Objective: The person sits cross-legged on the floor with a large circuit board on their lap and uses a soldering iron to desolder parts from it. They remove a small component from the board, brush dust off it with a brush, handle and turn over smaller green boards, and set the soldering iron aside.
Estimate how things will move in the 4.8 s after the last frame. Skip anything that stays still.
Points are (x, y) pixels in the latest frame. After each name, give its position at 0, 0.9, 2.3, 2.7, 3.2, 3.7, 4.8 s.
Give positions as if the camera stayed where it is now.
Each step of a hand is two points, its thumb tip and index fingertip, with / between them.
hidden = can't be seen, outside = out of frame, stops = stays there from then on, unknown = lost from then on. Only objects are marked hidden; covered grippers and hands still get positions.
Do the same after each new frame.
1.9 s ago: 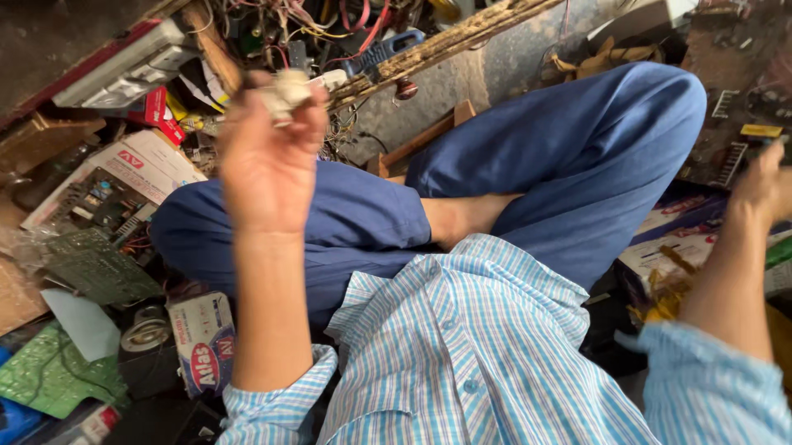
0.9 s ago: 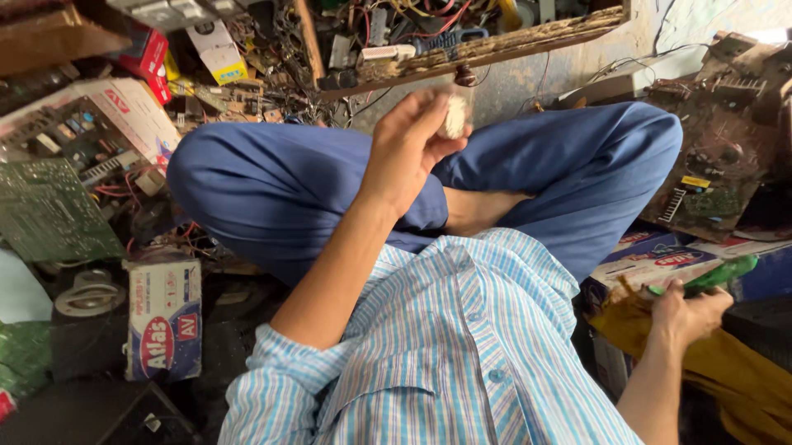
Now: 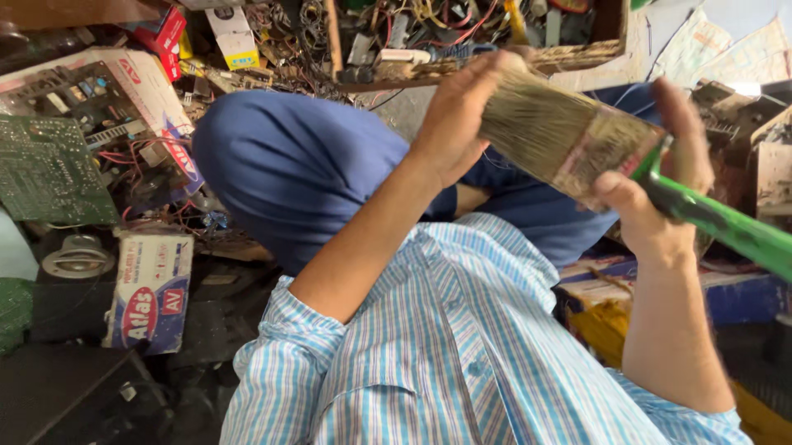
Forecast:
white round plastic socket: (510, 64) (494, 5) (492, 36) outside outside outside outside
green-handled paintbrush: (625, 161) (759, 34) (685, 17) (638, 31) (710, 0) (680, 46) outside
left hand: (496, 68)/(522, 58) (499, 10)/outside (512, 53)/(503, 16) outside outside outside/(512, 1) (483, 16)/outside
right hand: (632, 175)/(678, 92) (720, 70)/(765, 29) (680, 61)/(691, 34) (606, 58)/(657, 28) (678, 69)/(719, 22) (647, 71)/(684, 48) (755, 21)/(744, 13)

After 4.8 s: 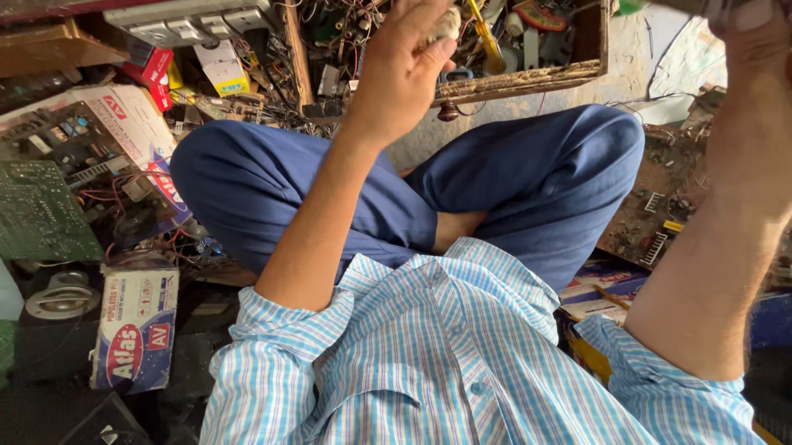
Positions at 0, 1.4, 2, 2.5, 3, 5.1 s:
white round plastic socket: (443, 25) (465, 52) (458, 39) (444, 44) (431, 50) (424, 45)
green-handled paintbrush: (718, 7) (639, 53) (648, 57) (595, 76) (619, 92) (662, 351)
left hand: (448, 43)/outside (457, 54)/(474, 37) (431, 36)/(450, 27) (424, 29)/(441, 28) (405, 45)/(424, 37) (401, 36)/(422, 38)
right hand: (744, 37)/(731, 29) (626, 85)/(699, 9) (659, 107)/(697, 71) (618, 115)/(660, 83) (637, 111)/(664, 100) (683, 309)/(704, 295)

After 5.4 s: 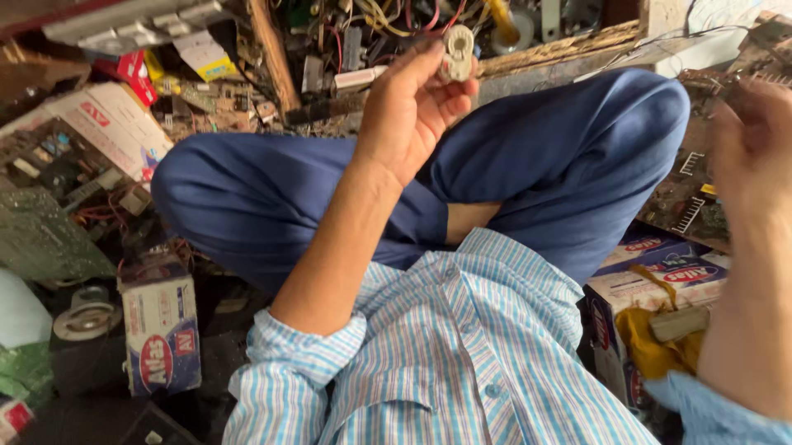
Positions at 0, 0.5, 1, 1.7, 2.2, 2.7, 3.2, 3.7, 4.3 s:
white round plastic socket: (457, 53) (437, 85) (425, 64) (505, 126) (490, 101) (474, 75) (446, 65) stops
yellow toothbrush: hidden hidden hidden (673, 6) outside (790, 78) (558, 91) (546, 55) (518, 75)
left hand: (432, 44)/(455, 42) (410, 78)/(441, 75) (395, 63)/(424, 40) (473, 128)/(500, 66) outside (460, 76)/(483, 28) (418, 62)/(451, 25) (426, 67)/(453, 39) (425, 71)/(452, 37)
right hand: (719, 118)/(728, 87) outside outside (666, 74)/(696, 20) outside/(781, 81) (771, 106)/(758, 86) (564, 127)/(574, 106) (554, 108)/(553, 85) (537, 102)/(543, 82)

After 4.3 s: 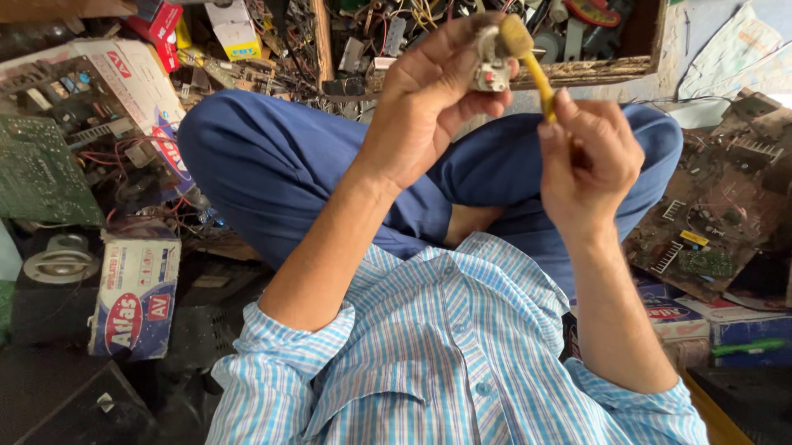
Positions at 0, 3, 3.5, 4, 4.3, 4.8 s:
white round plastic socket: (490, 61) hidden (555, 98) (540, 127) (530, 146) (511, 182)
yellow toothbrush: (542, 87) (529, 18) stops
small brown circuit board: hidden hidden hidden outside outside (495, 143)
left hand: (469, 57)/(497, 32) (437, 21)/outside unknown

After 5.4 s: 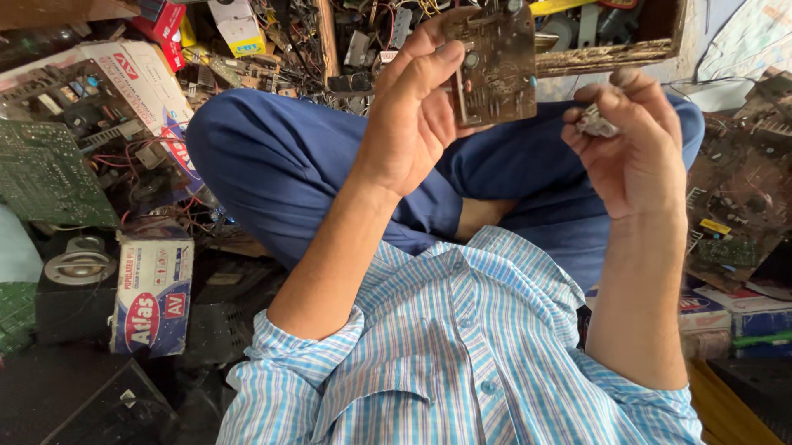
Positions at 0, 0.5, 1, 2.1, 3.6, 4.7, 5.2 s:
white round plastic socket: (598, 119) (577, 101) (540, 101) (522, 63) (507, 62) (473, 62) (477, 56)
small brown circuit board: (493, 67) (469, 56) (446, 59) (416, 40) (445, 38) (449, 44) (462, 37)
left hand: (449, 53)/(475, 15) (447, 48)/(458, 5) (433, 57)/(443, 19) outside outside outside/(474, 5) outside
right hand: (605, 101)/(617, 69) (574, 116)/(583, 65) (541, 122)/(549, 63) (552, 74)/(528, 47) (515, 92)/(537, 58) (484, 97)/(491, 66) (484, 83)/(483, 57)

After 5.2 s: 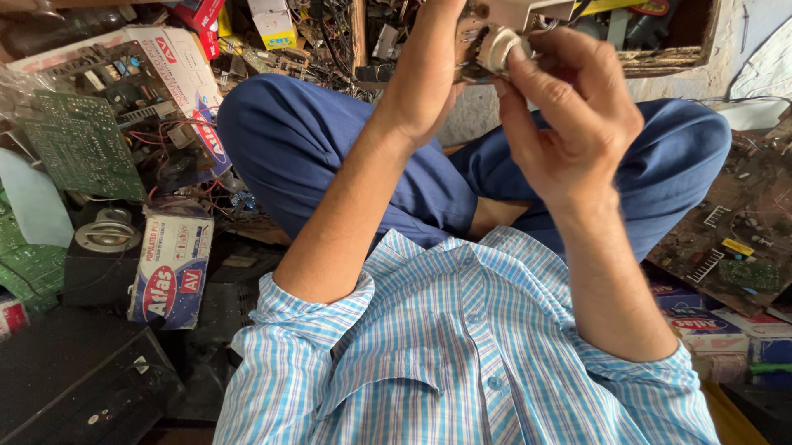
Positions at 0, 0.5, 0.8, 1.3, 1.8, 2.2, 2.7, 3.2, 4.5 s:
white round plastic socket: (502, 49) (496, 62) (495, 59) (492, 45) (488, 40) (490, 42) (486, 44) (514, 23) outside
small brown circuit board: (489, 33) (486, 41) (491, 36) (468, 36) (462, 30) (466, 32) (459, 31) (485, 15) (506, 7)
left hand: outside outside/(490, 1) outside/(500, 2) outside outside outside outside/(485, 5) outside/(479, 31) outside
right hand: (508, 77)/(508, 49) (496, 81)/(500, 64) (498, 78)/(508, 56) (501, 83)/(512, 43) (493, 83)/(506, 43) (492, 86)/(506, 48) (481, 76)/(498, 24) (485, 70)/outside (518, 62)/outside

